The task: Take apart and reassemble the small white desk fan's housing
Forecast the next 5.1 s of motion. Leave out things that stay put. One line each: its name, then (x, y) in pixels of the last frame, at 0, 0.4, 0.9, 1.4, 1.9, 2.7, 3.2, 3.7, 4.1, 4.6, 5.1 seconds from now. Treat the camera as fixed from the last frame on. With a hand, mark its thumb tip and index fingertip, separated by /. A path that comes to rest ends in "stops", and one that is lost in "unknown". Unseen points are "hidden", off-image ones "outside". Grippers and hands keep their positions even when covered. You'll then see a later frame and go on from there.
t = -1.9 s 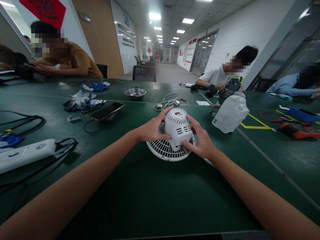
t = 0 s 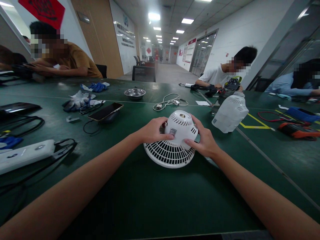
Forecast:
white fan grille with motor: (170, 149) (170, 150) (169, 150) (170, 148) (174, 145) (174, 145) (174, 145) (172, 139) (172, 139) (172, 137) (172, 136)
white vented motor cover: (181, 128) (181, 128) (181, 129) (181, 129) (181, 130) (180, 132) (181, 131) (187, 122) (186, 122) (185, 121) (185, 124)
left hand: (174, 138)/(173, 125) (173, 139)/(172, 127) (173, 139)/(173, 127) (170, 138)/(174, 120) (176, 150)/(179, 110) (172, 153)/(178, 116) (175, 151)/(177, 116) (157, 119)/(160, 118) (157, 121)/(159, 121) (157, 121)/(158, 121) (152, 121)/(154, 122)
right hand: (184, 140)/(190, 113) (185, 140)/(188, 114) (183, 140)/(187, 114) (182, 145)/(189, 114) (187, 146)/(187, 118) (187, 147)/(184, 120) (180, 148)/(184, 118) (189, 137)/(194, 112) (186, 139)/(193, 115) (185, 135)/(192, 115) (184, 135)/(192, 117)

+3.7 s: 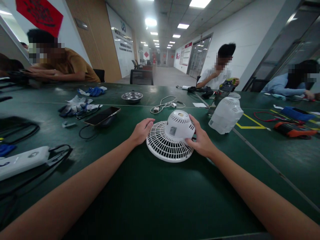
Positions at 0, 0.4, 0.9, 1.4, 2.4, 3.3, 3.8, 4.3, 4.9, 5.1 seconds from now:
white fan grille with motor: (169, 142) (169, 142) (169, 140) (169, 139) (169, 140) (166, 130) (165, 127) stops
white vented motor cover: (180, 125) (180, 126) (179, 125) (179, 127) (181, 129) (182, 139) (204, 125) (204, 129) stops
stack of white motor covers: (226, 115) (226, 115) (226, 115) (226, 115) (226, 115) (226, 115) (226, 115) (226, 109) (227, 101) (206, 108)
left hand: (153, 122)/(156, 121) (154, 124)/(156, 124) (153, 124)/(155, 124) (149, 125)/(151, 125) (153, 131)/(155, 123) (157, 124)/(155, 124) (154, 124)/(153, 124) stops
right hand: (185, 140)/(189, 115) (182, 142)/(189, 117) (181, 138)/(188, 118) (181, 138)/(188, 119) (180, 139)/(188, 118) (183, 129)/(181, 125) (199, 129)/(208, 115) unknown

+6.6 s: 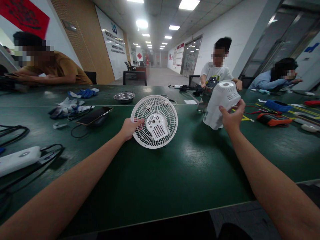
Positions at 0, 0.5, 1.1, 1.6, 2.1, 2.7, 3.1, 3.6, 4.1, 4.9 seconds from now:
white fan grille with motor: (154, 122) (154, 122) (155, 122) (153, 122) (153, 125) (159, 119) (153, 135) (155, 136) stops
white vented motor cover: (227, 95) (184, 112) (177, 115) (172, 114) (172, 114) (172, 114) (172, 114) (175, 115) (176, 114) (154, 120)
left hand: (144, 120)/(144, 120) (144, 120)/(143, 120) (144, 119)/(142, 118) (142, 119)/(140, 119) (139, 117)/(137, 119) (130, 109)/(139, 120) (137, 114)/(146, 120) (144, 121)/(149, 122) (144, 121)/(149, 122) (142, 119)/(142, 119)
right hand: (220, 107)/(237, 98) (185, 121)/(193, 114) (178, 119)/(181, 116) (166, 127)/(161, 132) unknown

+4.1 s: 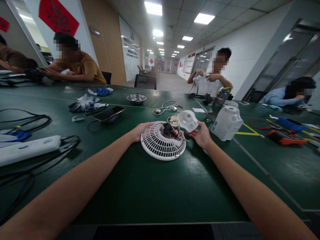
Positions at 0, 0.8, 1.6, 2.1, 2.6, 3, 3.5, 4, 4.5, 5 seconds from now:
white vented motor cover: (187, 121) (172, 126) (172, 126) (171, 126) (171, 127) (171, 127) (171, 127) (170, 130) stops
left hand: (154, 124)/(158, 125) (152, 122)/(153, 122) (163, 135)/(164, 128) (163, 138)/(165, 128) (163, 137)/(164, 128) (163, 137)/(164, 128) (164, 138)/(164, 127) (158, 130)/(164, 119) (167, 146)/(166, 113) (167, 146)/(167, 117)
right hand: (197, 121)/(193, 121) (178, 136)/(182, 119) (175, 138)/(180, 119) (176, 137)/(180, 120) (176, 136)/(178, 118) (176, 136)/(176, 118) (175, 138)/(177, 118) (173, 142)/(179, 117) (178, 145)/(177, 120) (178, 145)/(175, 121)

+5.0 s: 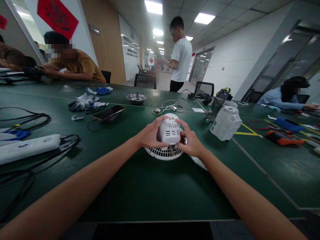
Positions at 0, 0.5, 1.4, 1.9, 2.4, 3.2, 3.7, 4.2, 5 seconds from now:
white fan grille with motor: (165, 144) (164, 144) (164, 139) (166, 127) (169, 130) (166, 129) stops
stack of white motor covers: (226, 122) (226, 122) (226, 122) (226, 122) (226, 122) (226, 120) (227, 117) (223, 107) (224, 118)
white vented motor cover: (170, 130) (169, 130) (175, 126) (176, 128) (192, 121) (201, 127) (201, 127) (201, 127) hidden
left hand: (167, 146)/(167, 117) (164, 146)/(164, 114) (146, 116)/(150, 118) (154, 120)/(156, 122) (159, 126)/(157, 127) (156, 126)/(155, 125) stops
right hand: (178, 145)/(176, 120) (170, 145)/(176, 119) (175, 139)/(184, 117) (181, 127)/(174, 130) (191, 126)/(199, 117) (218, 126)/(236, 122) (216, 125)/(232, 123) (211, 117)/(227, 115) (220, 123)/(233, 121)

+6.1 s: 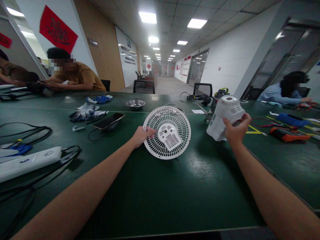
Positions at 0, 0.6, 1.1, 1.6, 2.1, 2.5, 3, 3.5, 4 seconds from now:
white fan grille with motor: (167, 133) (167, 133) (167, 133) (166, 132) (168, 132) (159, 145) stops
white vented motor cover: (231, 109) (193, 122) (187, 125) stops
left hand: (157, 131)/(155, 130) (157, 131)/(155, 131) (157, 131)/(155, 130) (155, 129)/(154, 130) (144, 118)/(151, 126) (151, 127)/(152, 130) (152, 128)/(149, 134) (152, 128)/(150, 132) (152, 127)/(150, 132)
right hand: (223, 119)/(241, 113) (191, 129)/(200, 123) (189, 129)/(196, 123) (178, 134)/(172, 136) (182, 132)/(190, 123) (172, 148)/(176, 131) (172, 147)/(173, 131) (172, 147)/(174, 131) (182, 134)/(181, 124)

